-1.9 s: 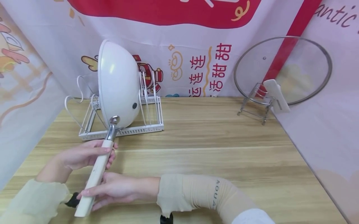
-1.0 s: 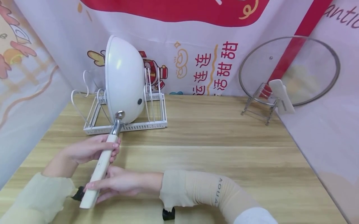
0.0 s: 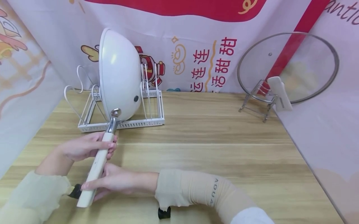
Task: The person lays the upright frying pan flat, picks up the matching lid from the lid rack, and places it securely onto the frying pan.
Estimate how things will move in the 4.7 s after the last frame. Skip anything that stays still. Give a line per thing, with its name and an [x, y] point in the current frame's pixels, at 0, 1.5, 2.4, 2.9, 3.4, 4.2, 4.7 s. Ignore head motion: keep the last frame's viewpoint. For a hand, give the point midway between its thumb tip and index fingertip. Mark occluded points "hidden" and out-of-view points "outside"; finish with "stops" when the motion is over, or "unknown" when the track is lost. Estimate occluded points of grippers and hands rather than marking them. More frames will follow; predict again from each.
white frying pan with dark interior: [120, 79] [116, 66] [112, 57] [110, 54] [106, 49] [108, 38] [115, 35]
left hand: [111, 146] [119, 138] [119, 134] [119, 133] [119, 131] [121, 126] [126, 122]
right hand: [83, 184] [98, 176] [100, 175] [101, 174] [103, 171] [105, 166] [108, 163]

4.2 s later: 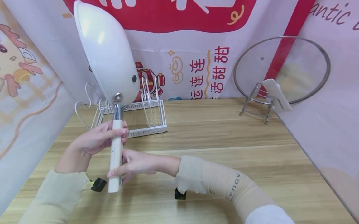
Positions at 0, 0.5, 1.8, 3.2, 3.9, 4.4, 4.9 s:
white frying pan with dark interior: [109, 57] [115, 54] [127, 49] [141, 49] [145, 49] stops
left hand: [123, 132] [127, 129] [134, 124] [147, 118] [152, 116] [158, 116] [162, 112]
right hand: [109, 170] [112, 166] [117, 164] [130, 156] [135, 155] [139, 155] [147, 151]

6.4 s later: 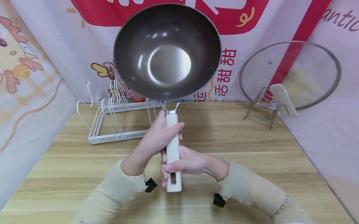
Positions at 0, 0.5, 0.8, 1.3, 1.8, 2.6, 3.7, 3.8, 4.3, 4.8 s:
white frying pan with dark interior: [168, 59] [174, 63] [181, 65] [186, 65] [189, 66] [196, 69] [199, 84] [199, 84] [199, 88] [200, 92]
left hand: [177, 122] [179, 125] [184, 128] [190, 124] [195, 124] [203, 126] [205, 133] [205, 133] [203, 136] [203, 139]
right hand: [162, 166] [163, 168] [169, 169] [176, 163] [184, 162] [193, 162] [196, 166] [195, 166] [193, 169] [193, 171]

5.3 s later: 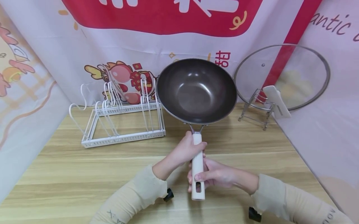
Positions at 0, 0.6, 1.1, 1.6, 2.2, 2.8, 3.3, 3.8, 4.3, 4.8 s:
white frying pan with dark interior: [196, 96] [197, 102] [196, 103] [195, 106] [195, 109] [195, 110] [195, 111] [195, 114] stops
left hand: [200, 141] [200, 144] [200, 145] [199, 147] [200, 150] [202, 152] [201, 154] [201, 156] stops
right hand: [189, 173] [189, 173] [189, 174] [189, 176] [189, 177] [189, 177] [189, 179] [189, 181] stops

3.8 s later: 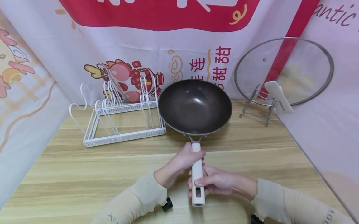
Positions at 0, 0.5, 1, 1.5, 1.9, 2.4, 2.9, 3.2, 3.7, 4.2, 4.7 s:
left hand: [202, 154] [201, 155] [201, 156] [200, 156] [200, 156] [201, 156] [199, 155] [198, 156] [197, 156] [191, 156] [183, 154]
right hand: [189, 179] [189, 181] [188, 181] [187, 181] [186, 180] [185, 180] [185, 180] [186, 180] [190, 184] [199, 181] [206, 167]

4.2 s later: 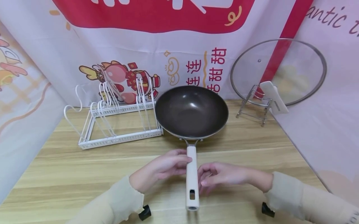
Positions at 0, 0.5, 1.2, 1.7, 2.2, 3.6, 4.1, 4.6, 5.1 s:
left hand: [187, 157] [180, 155] [185, 130] [197, 109] [211, 93] [230, 86] [235, 90] [239, 94] [241, 97]
right hand: [196, 182] [203, 168] [217, 140] [224, 128] [234, 122] [241, 114] stops

